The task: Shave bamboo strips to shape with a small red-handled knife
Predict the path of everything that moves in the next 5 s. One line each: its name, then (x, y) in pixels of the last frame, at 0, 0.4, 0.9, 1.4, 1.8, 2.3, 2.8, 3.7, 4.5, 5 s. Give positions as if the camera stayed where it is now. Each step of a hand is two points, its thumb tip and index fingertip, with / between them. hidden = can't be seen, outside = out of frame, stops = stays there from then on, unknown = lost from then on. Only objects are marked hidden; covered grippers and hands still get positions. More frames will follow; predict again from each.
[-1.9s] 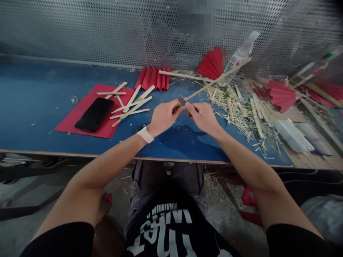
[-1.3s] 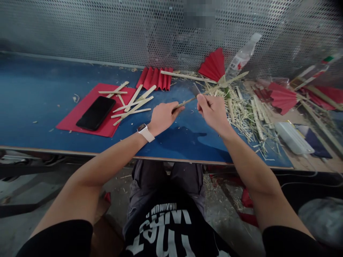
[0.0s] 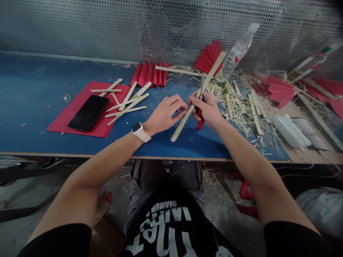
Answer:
long thin bamboo strip: (199, 96) (197, 96) (211, 85) (195, 69) (194, 73) (191, 95) (185, 106) stops
small red-handled knife: (201, 104) (199, 104) (206, 97) (194, 103) (186, 107) (185, 106) (187, 112) stops
left hand: (184, 110)/(184, 113) (183, 113)/(183, 115) (187, 114)/(184, 108) (175, 99)/(175, 100) (175, 98)/(176, 99) (174, 104)/(174, 109) (175, 111)/(175, 113) (176, 110)/(171, 115) (176, 111)/(172, 114) (176, 111)/(174, 112)
right hand: (186, 94)/(191, 102) (183, 99)/(184, 101) (194, 86)/(188, 90) (182, 103)/(186, 105) (176, 109)/(176, 105) (181, 106)/(184, 114) (181, 110)/(184, 113) (185, 113)/(178, 105) stops

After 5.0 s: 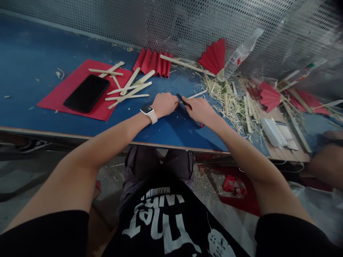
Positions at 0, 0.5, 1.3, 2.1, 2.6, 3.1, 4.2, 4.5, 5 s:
long thin bamboo strip: (185, 100) (185, 100) (185, 100) (187, 91) (192, 122) (193, 136) (189, 141) stops
small red-handled knife: (188, 107) (189, 107) (191, 110) (196, 107) (217, 146) (195, 157) (190, 157) stops
left hand: (178, 103)/(174, 105) (178, 103)/(175, 104) (179, 102)/(175, 106) (179, 94)/(178, 106) (187, 123)/(185, 125) (180, 142)/(181, 139) (176, 144)/(178, 146) (178, 144)/(176, 146) (176, 126)/(179, 116)
right hand: (186, 107)/(181, 98) (186, 106)/(181, 98) (188, 109)/(183, 100) (193, 107)/(192, 107) (212, 147)/(205, 141) (194, 164)/(194, 158) (191, 164)/(187, 149) stops

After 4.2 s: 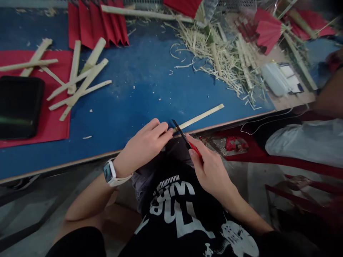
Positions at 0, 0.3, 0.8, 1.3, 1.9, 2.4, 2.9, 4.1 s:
long thin bamboo strip: (183, 126) (183, 125) (185, 124) (186, 123) (183, 117) (184, 121) (186, 122) (191, 127)
small red-handled knife: (189, 144) (189, 144) (188, 146) (192, 147) (189, 143) (194, 150) (189, 142) (195, 146)
left hand: (168, 135)/(171, 136) (171, 135)/(170, 137) (161, 113)/(161, 98) (163, 115)/(161, 96) (168, 116)/(161, 95) (167, 114)/(161, 95) (172, 119)/(173, 113) (174, 138)/(170, 134)

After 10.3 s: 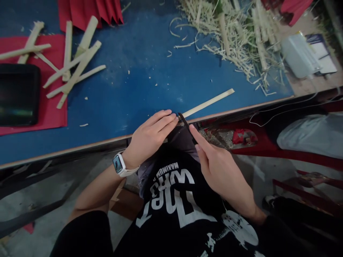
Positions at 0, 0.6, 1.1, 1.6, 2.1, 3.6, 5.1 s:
left hand: (169, 128)/(183, 120) (169, 129)/(183, 120) (169, 128)/(182, 121) (169, 127)/(181, 121) (170, 128)/(183, 121) (168, 130)/(185, 120) (160, 119)/(168, 108)

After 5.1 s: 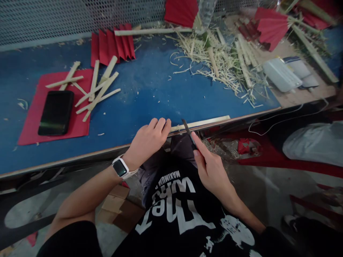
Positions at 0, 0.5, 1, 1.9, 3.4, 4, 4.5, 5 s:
small red-handled knife: (192, 140) (189, 140) (188, 139) (189, 139) (187, 134) (186, 131) (186, 132) (189, 138)
left hand: (162, 128)/(169, 119) (166, 129)/(174, 119) (166, 130)/(174, 118) (167, 131)/(174, 119) (167, 129)/(169, 126) stops
right hand: (195, 152)/(188, 132) (192, 152)/(185, 133) (192, 151)/(185, 133) (192, 152)/(186, 133) (193, 148)/(186, 126) (193, 148)/(187, 122) (196, 146)/(187, 122) (197, 151)/(189, 128)

